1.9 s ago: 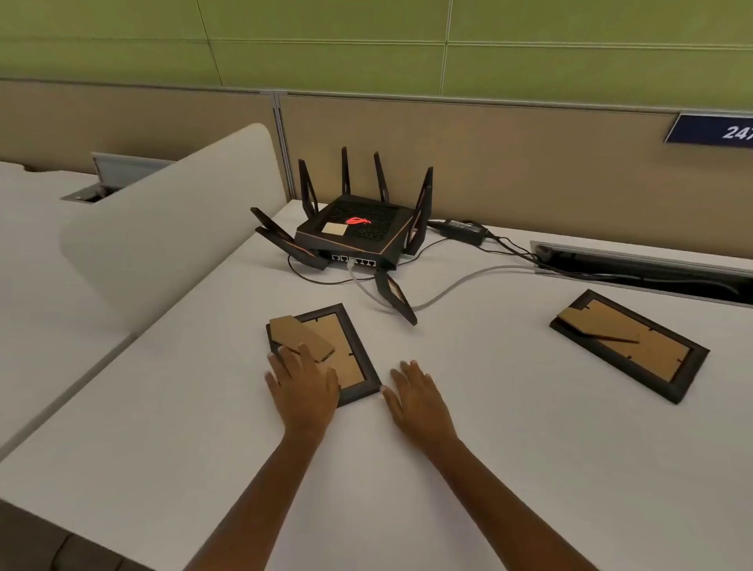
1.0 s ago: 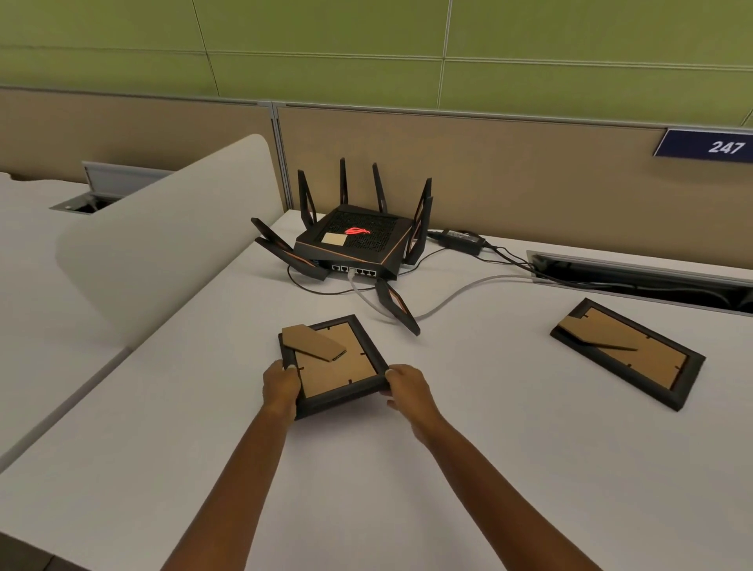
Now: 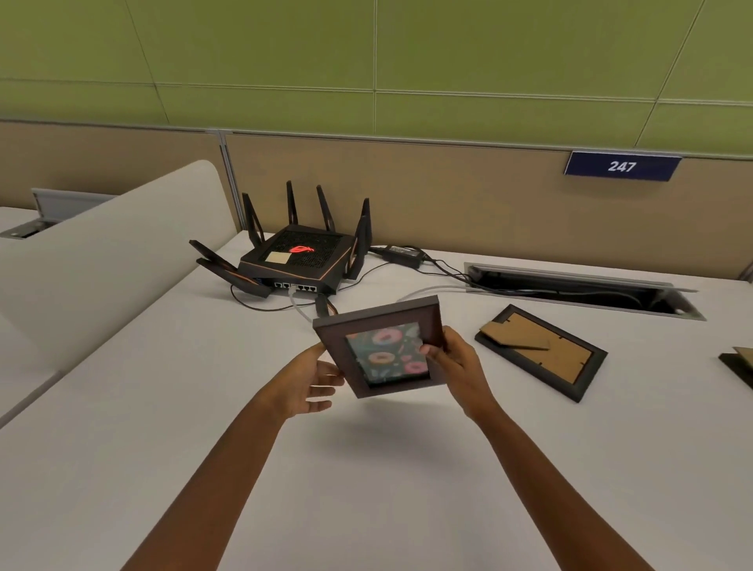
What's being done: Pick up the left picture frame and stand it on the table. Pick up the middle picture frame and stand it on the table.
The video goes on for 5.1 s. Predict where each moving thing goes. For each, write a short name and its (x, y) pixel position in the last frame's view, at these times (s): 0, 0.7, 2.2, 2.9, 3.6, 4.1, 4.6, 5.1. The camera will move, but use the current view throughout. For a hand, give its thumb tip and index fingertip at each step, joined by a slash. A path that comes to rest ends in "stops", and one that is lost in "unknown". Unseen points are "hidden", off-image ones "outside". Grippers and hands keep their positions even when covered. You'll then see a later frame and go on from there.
picture frame with donut print: (384, 348) (401, 361) (408, 369) stops
picture frame with pastel flower print: (541, 351) (541, 351) (541, 351) (541, 351) (547, 350) (547, 355) (559, 344) (610, 335)
left hand: (333, 343)/(349, 377) (343, 318)/(376, 340) (403, 287)/(379, 256) (569, 384)/(522, 365) (577, 368)/(544, 360) (556, 377)/(521, 363) (548, 357)/(536, 354) (563, 319)/(578, 346)
right hand: (422, 348)/(419, 343) (435, 349)/(431, 339) (469, 373)/(472, 360) (602, 391)/(602, 377) (605, 357)/(606, 352) (600, 363)/(604, 366) (628, 360)/(608, 348) (649, 344)/(645, 336)

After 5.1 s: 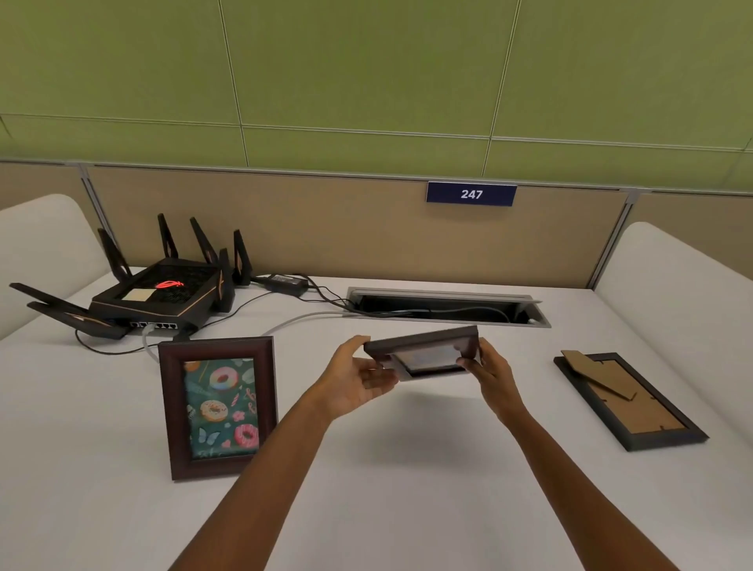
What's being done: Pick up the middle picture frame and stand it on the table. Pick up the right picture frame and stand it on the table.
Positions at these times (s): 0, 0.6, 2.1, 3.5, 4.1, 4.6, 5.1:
picture frame with pastel flower print: (424, 353) (410, 379) (398, 391) stops
picture frame with Happy Birthday print: (628, 399) (628, 399) (628, 399) (618, 400) (606, 396) (609, 387) (587, 371)
left hand: (373, 341)/(391, 366) (344, 341)/(387, 362) (408, 338)/(393, 302) (615, 406)/(634, 424) (604, 418)/(595, 409) (602, 377)/(604, 378) (533, 343)/(546, 388)
right hand: (460, 358)/(457, 351) (439, 376)/(431, 363) (478, 384)/(479, 380) (678, 418)/(682, 434) (673, 423)/(677, 432) (652, 406)/(647, 383) (635, 375)/(625, 358)

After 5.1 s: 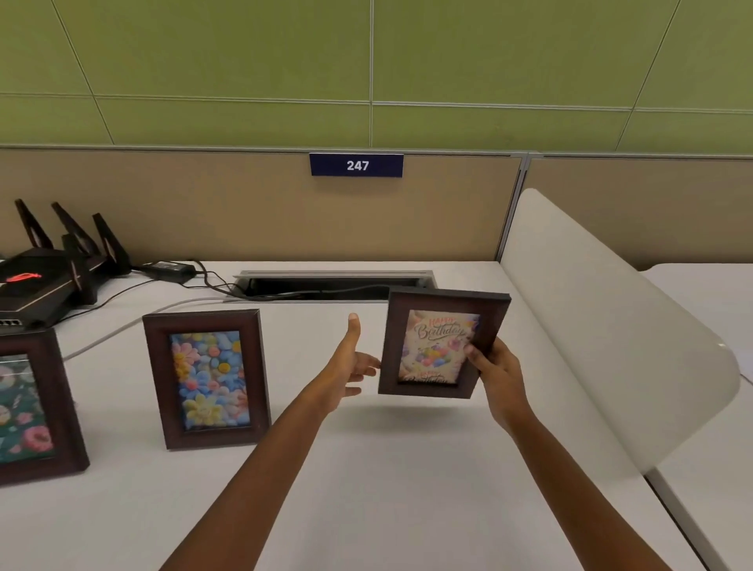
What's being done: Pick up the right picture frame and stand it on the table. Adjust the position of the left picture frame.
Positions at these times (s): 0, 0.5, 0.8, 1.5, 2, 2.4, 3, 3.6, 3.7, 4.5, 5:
picture frame with donut print: (26, 407) (26, 407) (26, 407) (26, 407) (26, 407) (26, 407) (26, 407) (26, 407) (26, 407) outside outside
picture frame with Happy Birthday print: (440, 345) (407, 370) (405, 366) (421, 366) stops
left hand: (357, 320)/(384, 366) (344, 335)/(375, 349) (351, 335)/(381, 340) (347, 316)/(330, 295) (250, 321)/(248, 288) (98, 334)/(95, 296) (22, 349)/(25, 317) outside outside outside outside
right hand: (466, 347)/(464, 330) (435, 358)/(431, 345) (430, 356)/(427, 346) (463, 320)/(473, 304) (308, 314)/(318, 293) (156, 333)/(175, 304) (89, 374)/(117, 339) (69, 421)/(111, 382) (61, 427)/(106, 388) outside outside

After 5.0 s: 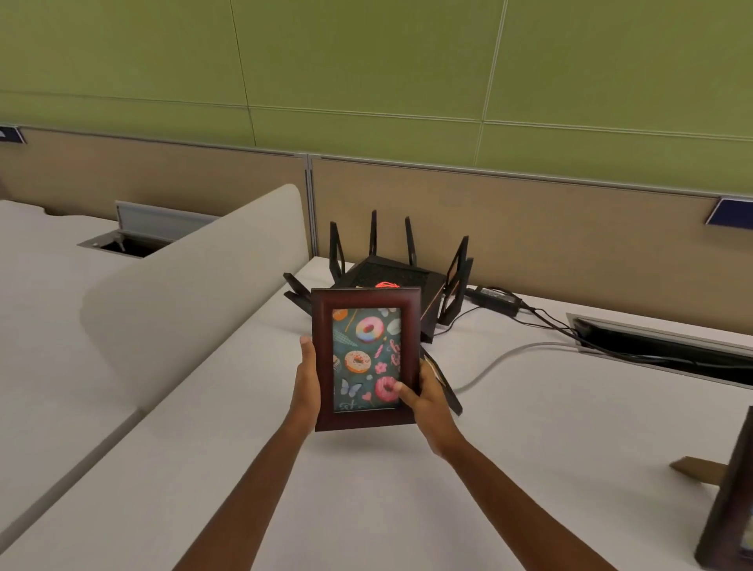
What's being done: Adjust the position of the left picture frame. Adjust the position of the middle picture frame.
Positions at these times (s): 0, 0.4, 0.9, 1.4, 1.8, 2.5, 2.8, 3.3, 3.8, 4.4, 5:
picture frame with donut print: (366, 359) (323, 348) (319, 346) stops
picture frame with pastel flower print: (732, 500) (732, 500) (732, 500) (732, 500) (732, 500) (732, 500) (732, 500) outside (680, 380) (647, 363) (650, 365)
left hand: (307, 337)/(348, 340) (272, 330)/(307, 332) (260, 336)/(269, 332) (384, 379)/(372, 350) (543, 413)/(517, 380) outside/(694, 433) outside/(739, 455) (701, 422)/(724, 440) (624, 326)/(650, 349) (596, 314)/(618, 336) (597, 421)/(564, 404)
right hand: (390, 380)/(396, 358) (346, 362)/(351, 346) (339, 363)/(349, 343) (430, 386)/(439, 357) (601, 407)/(591, 380) outside outside outside (727, 395)/(708, 388) (683, 378)/(669, 374) (708, 461)/(706, 441)

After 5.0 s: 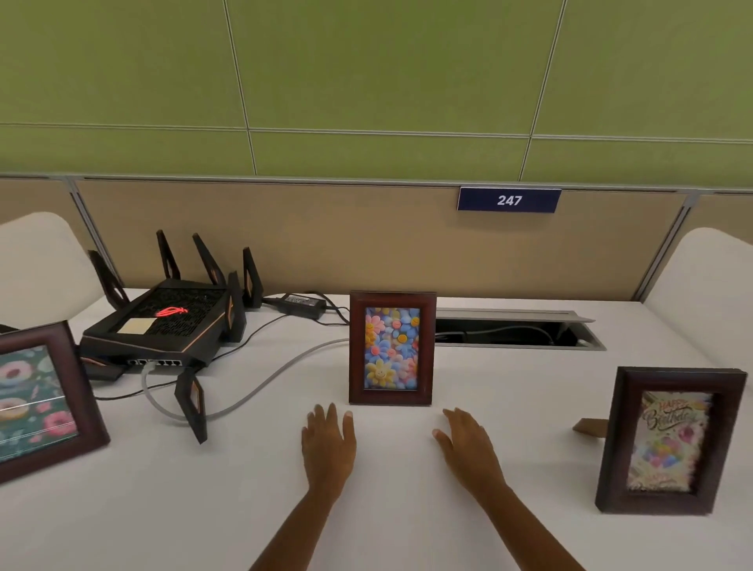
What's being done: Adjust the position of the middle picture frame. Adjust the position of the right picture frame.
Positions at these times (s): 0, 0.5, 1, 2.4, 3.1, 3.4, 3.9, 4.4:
picture frame with Happy Birthday print: (669, 441) (669, 441) (669, 441) (639, 435) (656, 409) (666, 376) (655, 360) (655, 357)
left hand: (344, 415)/(327, 402) (398, 528)/(376, 520) (460, 540)/(423, 468) (591, 409)/(615, 421) (617, 378)/(628, 385) (630, 346)/(640, 355) (626, 329)/(640, 339) (621, 337)/(634, 346)
right hand: (438, 427)/(447, 407) (465, 492)/(470, 459) (515, 521)/(517, 482) (691, 456)/(672, 445) (690, 443)/(680, 417) (697, 406)/(690, 383) (683, 388)/(672, 368) (683, 387)/(673, 366)

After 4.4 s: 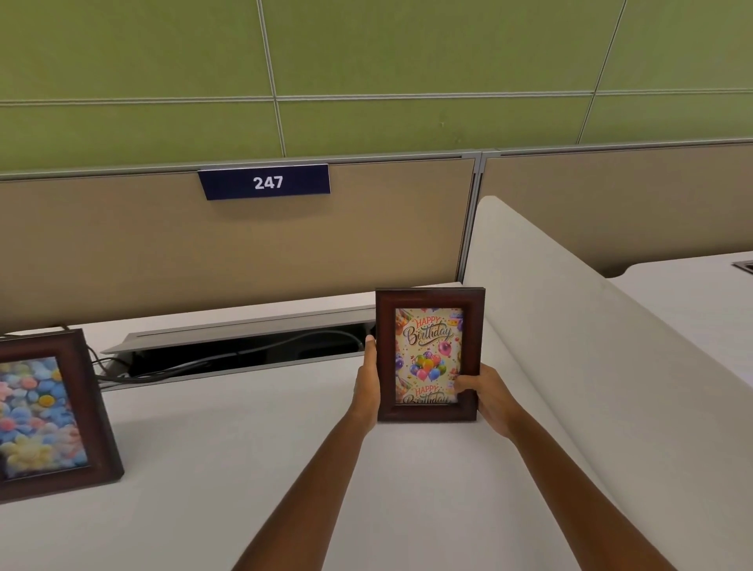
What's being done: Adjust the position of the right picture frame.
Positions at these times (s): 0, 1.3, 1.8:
left hand: (374, 342)/(403, 346) (386, 386)/(389, 376) (379, 406)/(369, 385)
right hand: (446, 390)/(442, 365) (449, 399)/(465, 366) (450, 416)/(476, 375)

